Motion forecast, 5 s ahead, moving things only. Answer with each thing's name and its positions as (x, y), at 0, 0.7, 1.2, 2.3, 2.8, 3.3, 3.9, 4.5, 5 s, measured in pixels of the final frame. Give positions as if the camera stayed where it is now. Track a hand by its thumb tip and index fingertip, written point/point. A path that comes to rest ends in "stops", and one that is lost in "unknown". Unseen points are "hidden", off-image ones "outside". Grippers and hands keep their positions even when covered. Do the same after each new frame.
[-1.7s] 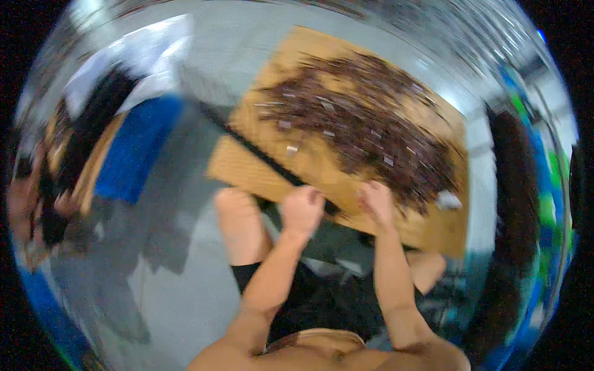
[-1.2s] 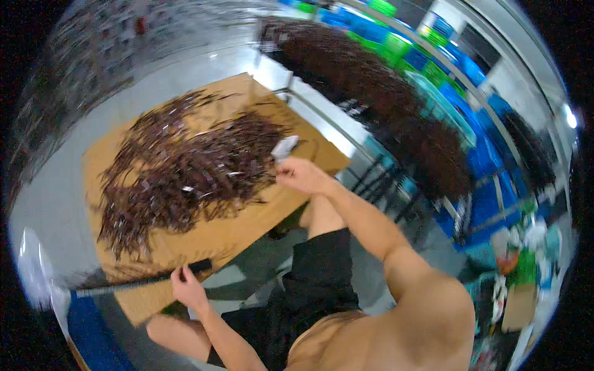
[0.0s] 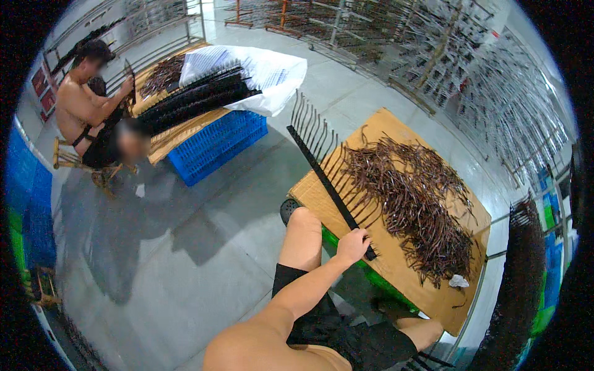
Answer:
brown eyeglass temple arm: hidden (399, 245) (382, 231) (379, 235) (361, 217) (360, 217) (365, 218) (365, 220) (366, 215)
brown eyeglass temple arm: hidden hidden hidden hidden hidden hidden hidden (372, 206) (391, 238)
brown eyeglass temple arm: hidden hidden hidden hidden hidden hidden hidden (377, 208) (382, 231)
left hand: (370, 238)/(365, 235) (370, 241)/(366, 237) (366, 246)/(368, 236) (373, 249)/(368, 246) (361, 236)/(358, 234) (356, 236)/(353, 233) (359, 237)/(355, 234) (359, 238)/(354, 234) (358, 236)/(358, 231)
right hand: outside (404, 245)/(406, 244) (378, 233)/(380, 232) (389, 243)/(387, 240) (395, 240)/(396, 242) (384, 214)/(386, 214) (379, 205)/(381, 202) (364, 211)/(368, 213) (369, 232)/(369, 233)

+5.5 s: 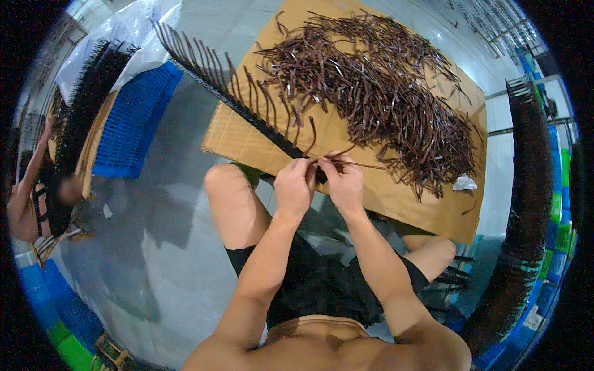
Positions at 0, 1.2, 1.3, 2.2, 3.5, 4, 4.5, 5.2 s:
long black pronged rack strip: (242, 111) (245, 116) (244, 114) (241, 114) (246, 115) (246, 115) (246, 113) (305, 142)
brown eyeglass temple arm: (314, 134) (313, 130) (313, 131) (309, 142) (301, 123) (301, 123) (306, 123) hidden
brown eyeglass temple arm: (353, 164) (322, 141) (322, 141) hidden (312, 130) (312, 129) (316, 132) hidden
brown eyeglass temple arm: (339, 154) (354, 159) (351, 160) (325, 148) (328, 135) (328, 134) (332, 137) hidden
brown eyeglass temple arm: hidden hidden hidden (317, 87) (353, 154) (354, 154) (343, 144) hidden
left hand: (311, 169)/(310, 161) (321, 172)/(318, 169) (320, 172)/(317, 170) (314, 172)/(309, 172) (325, 165)/(323, 160) (325, 163)/(322, 161) (326, 167)/(324, 163) (207, 123)/(209, 130)
right hand: (322, 161)/(322, 159) (332, 164)/(332, 162) (331, 164)/(331, 162) (311, 100)/(321, 93) (341, 157)/(341, 152) (340, 156)/(338, 154) (329, 162)/(332, 156) (397, 211)/(398, 208)

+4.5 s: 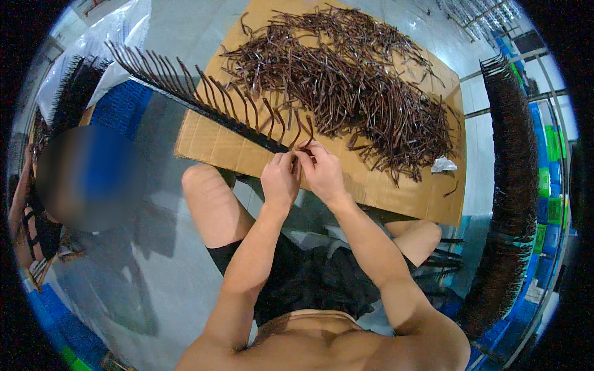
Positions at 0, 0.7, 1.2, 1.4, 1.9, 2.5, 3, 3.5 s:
long black pronged rack strip: (213, 115) (275, 138) (308, 155) (294, 166) (371, 223) (412, 328) (450, 322) (449, 310)
left hand: (296, 160)/(294, 156) (177, 128)/(180, 135) (221, 115)/(217, 117) (206, 123)/(203, 121) (262, 166)/(264, 160) (347, 301)/(358, 289) (384, 280)/(383, 279) (319, 181)/(313, 190)
right hand: (298, 155)/(300, 148) (375, 198)/(376, 194) (357, 206)/(356, 206) (319, 178)/(307, 179) (373, 231)/(367, 226) (410, 326)/(411, 317) (461, 326)/(460, 320) (465, 309)/(462, 303)

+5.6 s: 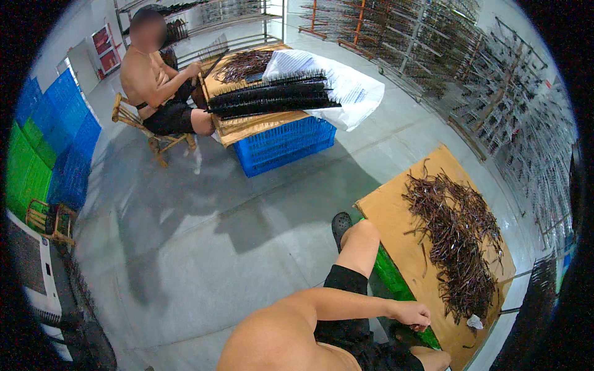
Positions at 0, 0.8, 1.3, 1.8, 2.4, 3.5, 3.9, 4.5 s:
long black pronged rack strip: hidden (471, 281) (416, 258) (400, 275) (413, 280) (420, 275) (417, 269) (422, 273)
left hand: (428, 323)/(420, 329) (419, 283)/(415, 289) (381, 228)/(383, 233) (369, 208)/(365, 194) (375, 219)/(374, 217) (392, 235)/(389, 232) (395, 230)/(390, 228) (393, 229)/(391, 228)
right hand: outside (436, 339)/(434, 332) (427, 334)/(428, 325) (432, 339)/(432, 329) (455, 292)/(455, 285) (412, 237)/(414, 241) (401, 241)/(406, 242) (402, 223)/(403, 225)

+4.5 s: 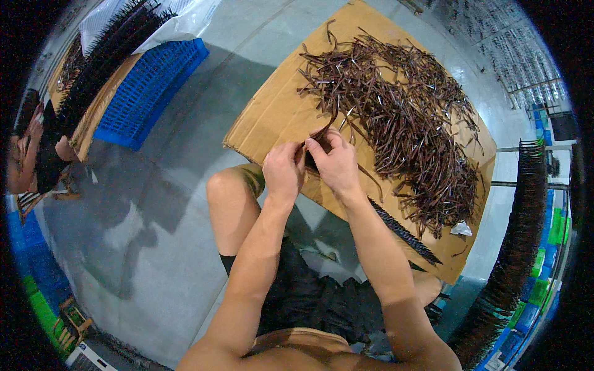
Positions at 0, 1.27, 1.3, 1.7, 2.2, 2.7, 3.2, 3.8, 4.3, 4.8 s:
long black pronged rack strip: (368, 204) (365, 202) (363, 199) (354, 191) (356, 195) (358, 199) (360, 202) (355, 200) (353, 197) (362, 202)
brown eyeglass temple arm: (327, 125) (305, 126) (302, 121) (300, 113) (295, 111) (301, 113) (297, 116) (295, 119) (297, 115) (299, 111)
brown eyeglass temple arm: (325, 133) (314, 135) (310, 130) (308, 121) (305, 117) (311, 119) (306, 123) (305, 126) (306, 122) (308, 118)
brown eyeglass temple arm: hidden hidden hidden hidden (371, 138) (341, 138) (342, 140) (349, 163) (343, 143) (332, 134)
right hand: (311, 140)/(316, 137) (317, 150)/(317, 141) (326, 144)/(325, 134) (337, 130)/(345, 126) (368, 146)/(366, 140) (349, 156)/(352, 150) (342, 157)/(349, 156) (351, 157)/(354, 158) (345, 137)/(360, 128) (323, 139)/(324, 133)

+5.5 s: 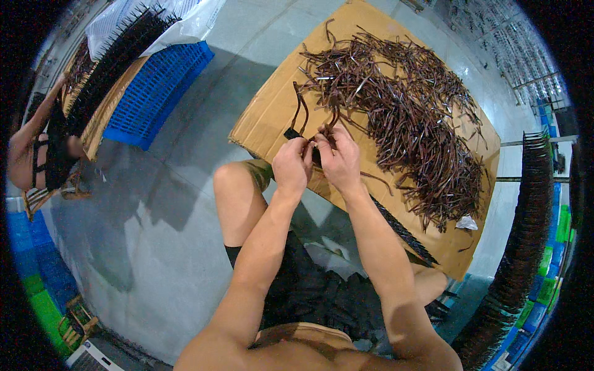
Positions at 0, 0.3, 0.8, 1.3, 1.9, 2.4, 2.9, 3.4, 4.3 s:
long black pronged rack strip: (364, 192) (362, 192) (364, 194) (363, 194) (361, 192) (358, 191) (359, 188) (345, 186) (330, 178)
brown eyeglass temple arm: (298, 106) (295, 106) (297, 105) (298, 111) (312, 113) (307, 111) (298, 103) (285, 90) (271, 86)
brown eyeglass temple arm: (306, 112) (305, 112) (307, 111) (307, 116) (320, 120) (316, 118) (308, 111) (293, 98) (278, 91)
brown eyeglass temple arm: (331, 122) (316, 117) (319, 120) (319, 123) (330, 129) (326, 126) (320, 118) (303, 107) (289, 98)
brown eyeglass temple arm: hidden hidden (344, 135) (330, 134) (340, 137) (336, 135) (331, 125) (313, 116) (300, 106)
brown eyeglass temple arm: hidden hidden hidden hidden (356, 144) (350, 143) (341, 134) (322, 125) (310, 115)
brown eyeglass temple arm: (378, 180) (378, 180) (378, 180) (378, 180) (378, 180) (378, 180) (378, 180) (378, 185) (343, 129)
left hand: (311, 144)/(307, 145) (309, 147)/(304, 145) (317, 154)/(313, 150) (317, 154)/(314, 155) (332, 162)/(328, 158) (329, 163)/(326, 155) (327, 156)/(322, 153) (317, 157)/(311, 153) (309, 150)/(305, 145)
right hand: (319, 138)/(323, 130) (315, 140)/(317, 131) (332, 142)/(334, 140) (324, 146)/(325, 141) (344, 150)/(346, 146) (339, 152)/(339, 149) (379, 154)/(376, 152) (371, 188)/(375, 185) (327, 142)/(329, 139)

